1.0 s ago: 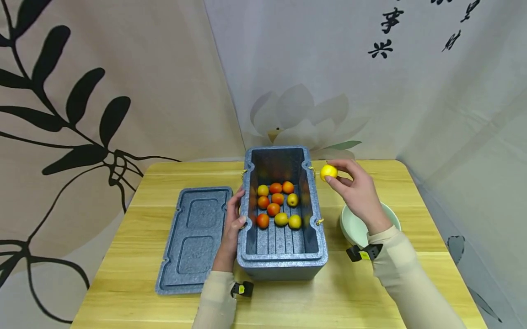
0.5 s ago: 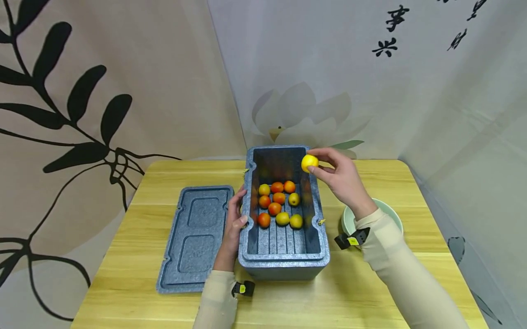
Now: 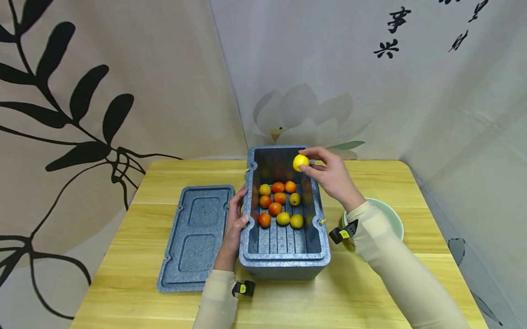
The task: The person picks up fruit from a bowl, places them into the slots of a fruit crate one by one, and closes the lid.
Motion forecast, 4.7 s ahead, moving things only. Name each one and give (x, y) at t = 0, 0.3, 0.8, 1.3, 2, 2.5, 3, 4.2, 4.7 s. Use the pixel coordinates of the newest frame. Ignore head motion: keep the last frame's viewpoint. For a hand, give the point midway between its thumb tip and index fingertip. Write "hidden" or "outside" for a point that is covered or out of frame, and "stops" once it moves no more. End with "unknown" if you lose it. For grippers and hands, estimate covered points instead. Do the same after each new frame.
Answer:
yellow lemon: (301, 163) (296, 163) (292, 168) (296, 199) (296, 199) (296, 199) (296, 199) (296, 199) hidden
blue-gray foam crate lid: (198, 237) (198, 237) (198, 237) (198, 237) (198, 237) (198, 237) (199, 238) (165, 235) (227, 197)
right hand: (296, 160) (292, 162) (290, 165) (311, 175) (319, 302) (213, 282) (221, 244) (198, 243) (267, 198)

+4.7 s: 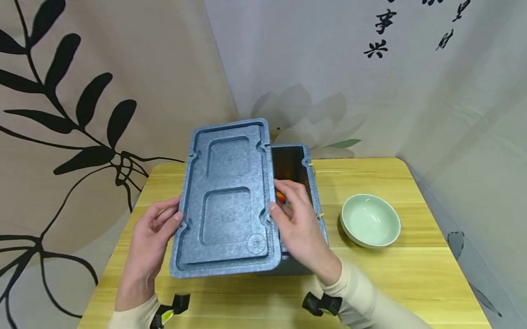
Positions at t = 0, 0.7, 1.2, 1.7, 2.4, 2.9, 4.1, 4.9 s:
blue-gray foam crate lid: (227, 192) (277, 182) (278, 185) (279, 186) (282, 137) (291, 175) (281, 191) (282, 192)
left hand: (176, 206) (232, 186) (234, 187) (235, 189) (225, 162) (230, 168) (239, 190) (237, 193)
right hand: (266, 193) (314, 178) (312, 181) (314, 181) (332, 152) (336, 158) (314, 191) (315, 191)

